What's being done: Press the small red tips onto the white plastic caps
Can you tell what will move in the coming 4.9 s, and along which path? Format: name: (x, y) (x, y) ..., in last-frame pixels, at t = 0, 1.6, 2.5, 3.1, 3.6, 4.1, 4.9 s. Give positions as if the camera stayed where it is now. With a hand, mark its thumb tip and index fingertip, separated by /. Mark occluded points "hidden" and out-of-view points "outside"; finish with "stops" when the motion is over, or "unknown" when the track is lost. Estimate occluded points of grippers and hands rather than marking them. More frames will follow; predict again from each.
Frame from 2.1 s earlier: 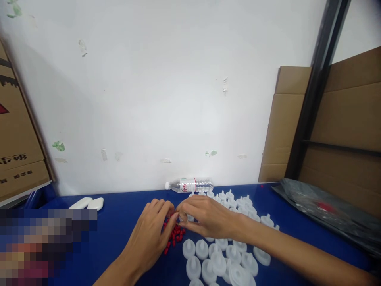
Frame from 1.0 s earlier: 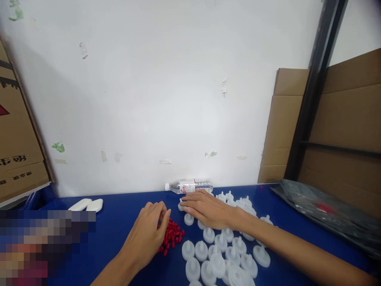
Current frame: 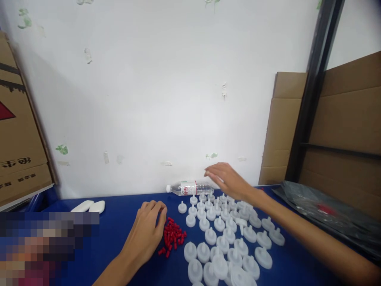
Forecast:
left hand: (165, 209)/(168, 216) (151, 208)/(149, 215) (149, 210)/(150, 211) stops
right hand: (210, 177)/(205, 180) (238, 202)/(238, 198) unknown

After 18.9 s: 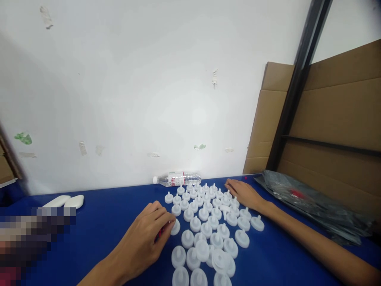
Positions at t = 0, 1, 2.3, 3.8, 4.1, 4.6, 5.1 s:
white plastic cap: (220, 259) (206, 240) (212, 234) (209, 247) (209, 246) (208, 252) (208, 254)
small red tip: hidden hidden hidden hidden (194, 243) (191, 250) (193, 252)
left hand: (171, 222)/(175, 228) (164, 215)/(174, 213) (147, 203)/(149, 208) (190, 246)/(199, 246) (190, 243)/(197, 242) (188, 246)/(190, 270) (190, 249)/(195, 266)
right hand: (225, 188)/(225, 183) (205, 251)/(196, 227) (208, 239)/(202, 226) (209, 259)/(200, 232) (206, 265)/(199, 232) (205, 265)/(198, 236) (206, 265)/(198, 235)

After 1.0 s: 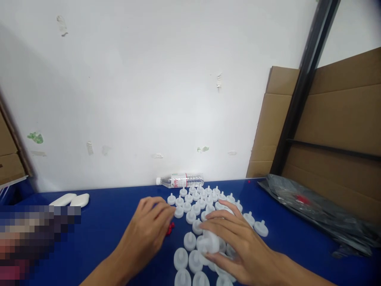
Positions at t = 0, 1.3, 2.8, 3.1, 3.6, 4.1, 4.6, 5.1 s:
white plastic cap: (208, 243) (215, 238) (213, 250) (212, 250) (211, 255) (211, 257) (149, 193) (143, 209)
small red tip: hidden hidden hidden (198, 244) (196, 251) (197, 253) (143, 194) hidden
left hand: (168, 216)/(177, 215) (151, 203)/(153, 209) (194, 247)/(203, 248) (193, 244)/(201, 245) (191, 248)/(194, 272) (193, 251)/(199, 268) (146, 194)/(146, 196) (146, 201)/(149, 202)
right hand: (208, 253)/(200, 229) (212, 242)/(205, 228) (212, 262)/(204, 234) (210, 267)/(203, 234) (209, 268)/(202, 238) (210, 267)/(202, 237) (210, 241)/(197, 222) (209, 251)/(194, 221)

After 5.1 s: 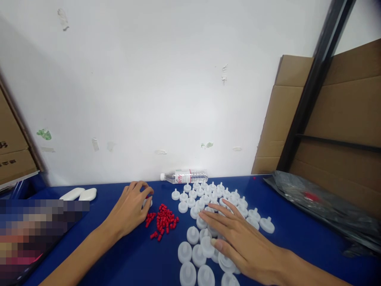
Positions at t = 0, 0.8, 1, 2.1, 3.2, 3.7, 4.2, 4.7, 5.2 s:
white plastic cap: (202, 222) (202, 222) (202, 222) (215, 239) (215, 237) (213, 243) (217, 246) (203, 241) (161, 193)
small red tip: hidden hidden (159, 197) hidden hidden (201, 239) (204, 250) (188, 237) (156, 192)
left hand: (150, 196)/(153, 197) (159, 202)/(160, 205) (159, 199)/(161, 201) (194, 240)/(205, 235) (193, 242)/(206, 235) (197, 235)/(204, 234) (199, 242)/(202, 250) (181, 233)/(190, 232) (156, 194)/(158, 193)
right hand: (214, 246)/(199, 216) (214, 243)/(199, 219) (217, 240)/(201, 217) (224, 250)/(208, 252) (228, 253)/(218, 255) (222, 253)/(209, 229) (222, 256)/(209, 237) (218, 259)/(202, 230) (215, 254)/(199, 236)

